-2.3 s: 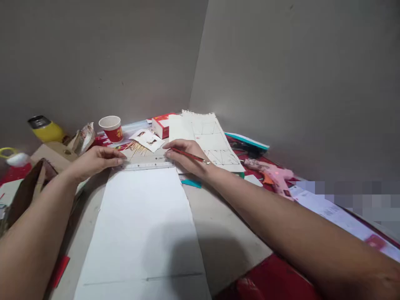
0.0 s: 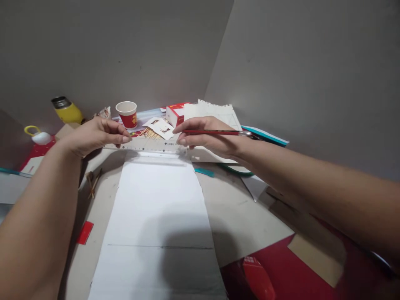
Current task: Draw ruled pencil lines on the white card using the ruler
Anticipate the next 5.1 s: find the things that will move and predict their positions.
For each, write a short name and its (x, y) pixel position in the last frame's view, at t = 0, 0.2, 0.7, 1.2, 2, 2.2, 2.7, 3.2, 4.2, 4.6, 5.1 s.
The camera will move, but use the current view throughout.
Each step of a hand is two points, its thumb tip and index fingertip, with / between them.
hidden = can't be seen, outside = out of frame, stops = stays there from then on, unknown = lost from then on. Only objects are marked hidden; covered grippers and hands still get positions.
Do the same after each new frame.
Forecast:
white card: (160, 218) (160, 218) (160, 218) (160, 218) (160, 218) (160, 218) (160, 218) (160, 218) (170, 207) (170, 210) (211, 189)
clear plastic ruler: (152, 145) (153, 144) (156, 149) (158, 151) (157, 150) (156, 151) (157, 148) (154, 144) (137, 133) (140, 135) (127, 143)
red pencil: (212, 133) (218, 131) (205, 137) (206, 138) (206, 140) (205, 141) (207, 138) (213, 136) (222, 163) (218, 170) (327, 148)
left hand: (130, 142)/(128, 139) (131, 142)/(130, 139) (130, 150)/(130, 147) (130, 147)/(130, 149) (130, 148)/(130, 148) (130, 148)/(129, 149) (135, 153)/(133, 151) (134, 155)/(131, 156) (128, 148)/(130, 146) (131, 148)/(131, 147) (120, 146)/(123, 146)
right hand: (180, 143)/(175, 135) (180, 138)/(176, 132) (179, 143)/(179, 138) (180, 144)/(181, 138) (183, 147)/(181, 140) (182, 147)/(179, 141) (182, 142)/(179, 135) (188, 134)/(186, 128) (191, 171)/(194, 166) (191, 177)/(199, 171) (255, 144)/(241, 138)

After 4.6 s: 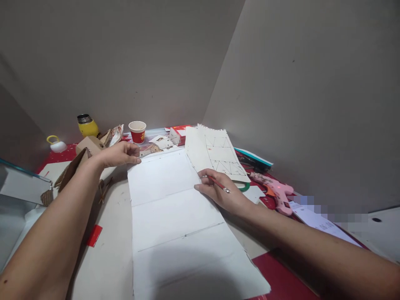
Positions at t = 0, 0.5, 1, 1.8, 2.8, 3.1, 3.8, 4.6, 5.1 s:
white card: (175, 217) (220, 199) (256, 270) (227, 241) (225, 216) (217, 210) (215, 188) (223, 182) (195, 245)
clear plastic ruler: (150, 149) (138, 155) hidden hidden hidden hidden hidden hidden (130, 179)
red pencil: (216, 183) (295, 169) (292, 184) (264, 169) (264, 179) (245, 174) (246, 172) (229, 168) (214, 224)
left hand: (142, 159)/(141, 159) (133, 157)/(134, 157) (154, 161)/(154, 158) (150, 158)/(147, 153) (163, 170)/(157, 166) (161, 169)/(157, 164) (158, 168)/(153, 163) (171, 163)/(163, 158) (161, 196)/(160, 193)
right hand: (194, 188)/(200, 183) (244, 163)/(234, 158) (241, 172)/(219, 164) (217, 167)/(206, 165) (221, 180)/(214, 174) (212, 173)/(209, 171) (210, 176)/(207, 170) (205, 170)/(206, 171) (193, 215)/(194, 222)

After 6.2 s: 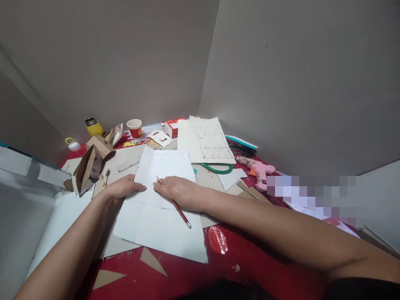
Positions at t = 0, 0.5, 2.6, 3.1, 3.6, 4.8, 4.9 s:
white card: (161, 203) (167, 207) (159, 212) stops
clear plastic ruler: (127, 166) hidden (130, 161) (136, 158) (142, 156) (150, 160) (153, 162)
red pencil: (176, 204) (186, 187) (248, 188) hidden hidden (175, 154) (176, 157)
left hand: (150, 185)/(151, 186) (145, 179)/(145, 181) (117, 158)/(118, 158) (132, 162)/(131, 161) (137, 157)/(137, 155) (154, 171)/(147, 169) (155, 175)/(149, 172)
right hand: (160, 194)/(156, 195) (173, 180)/(168, 182) (189, 155)/(184, 145) unknown

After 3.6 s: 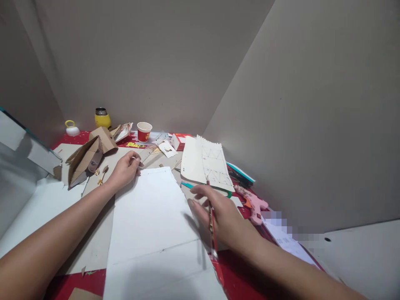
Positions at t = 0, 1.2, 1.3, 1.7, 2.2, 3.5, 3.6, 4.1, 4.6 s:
clear plastic ruler: (149, 158) (161, 168) (163, 170) (164, 181) (149, 188) (150, 208) (150, 208) (152, 208) (147, 208)
red pencil: hidden (188, 166) (187, 169) (192, 174) (195, 175) (191, 177) (191, 178) (191, 176) (187, 176)
left hand: (143, 158)/(142, 156) (164, 179)/(155, 175) (165, 183)/(156, 178) (168, 185)/(159, 186) (152, 167)/(147, 162) (150, 179)/(145, 169) (151, 179)/(146, 169) (149, 191)/(147, 174) (150, 203)/(146, 177)

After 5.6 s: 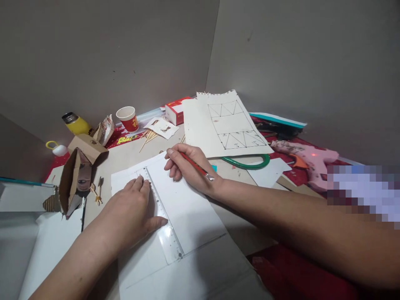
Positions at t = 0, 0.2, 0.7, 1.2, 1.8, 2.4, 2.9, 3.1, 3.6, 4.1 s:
clear plastic ruler: (161, 213) (161, 214) (163, 216) (163, 216) (167, 211) (177, 207) (182, 201) (183, 201) (183, 195) (174, 195)
red pencil: (194, 164) (194, 164) (195, 164) (195, 164) (199, 157) (200, 154) (201, 154) (199, 153) (199, 150) (197, 151)
left hand: (161, 218)/(149, 185) (163, 221)/(151, 186) (167, 225)/(154, 186) (168, 226)/(154, 183) (178, 218)/(156, 178) (184, 210)/(165, 174) (186, 210)/(170, 170) (186, 208)/(171, 169) (187, 207)/(179, 172) (161, 208)/(174, 187)
right hand: (166, 149)/(165, 160) (166, 149)/(166, 159) (166, 150)/(166, 159) (166, 149)/(165, 160) (174, 140)/(172, 150) (175, 138)/(172, 147) stops

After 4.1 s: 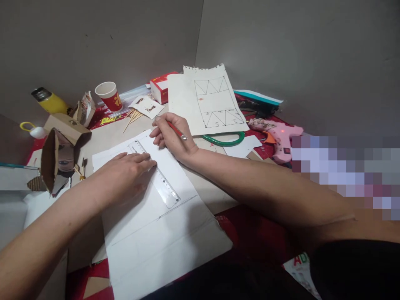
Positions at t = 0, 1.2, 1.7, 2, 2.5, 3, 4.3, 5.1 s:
clear plastic ruler: (154, 172) (122, 166) (129, 144) (119, 137) (117, 140) (128, 144) (131, 143) (127, 146)
red pencil: (174, 129) (174, 127) (179, 127) (177, 128) (177, 128) (177, 131) (159, 158) (157, 165)
left hand: (142, 184)/(155, 166) (117, 164)/(123, 157) (126, 143)/(125, 139) (121, 137)/(121, 130) (113, 141)/(116, 138) (120, 142)/(125, 140) (123, 143)/(129, 142) (116, 153)/(121, 148)
right hand: (153, 117)/(153, 126) (157, 113)/(155, 121) (159, 112)/(156, 119) (153, 113)/(154, 119) (156, 113)/(154, 118) (156, 118)/(154, 122) (144, 145)/(136, 141) (144, 156)/(136, 149)

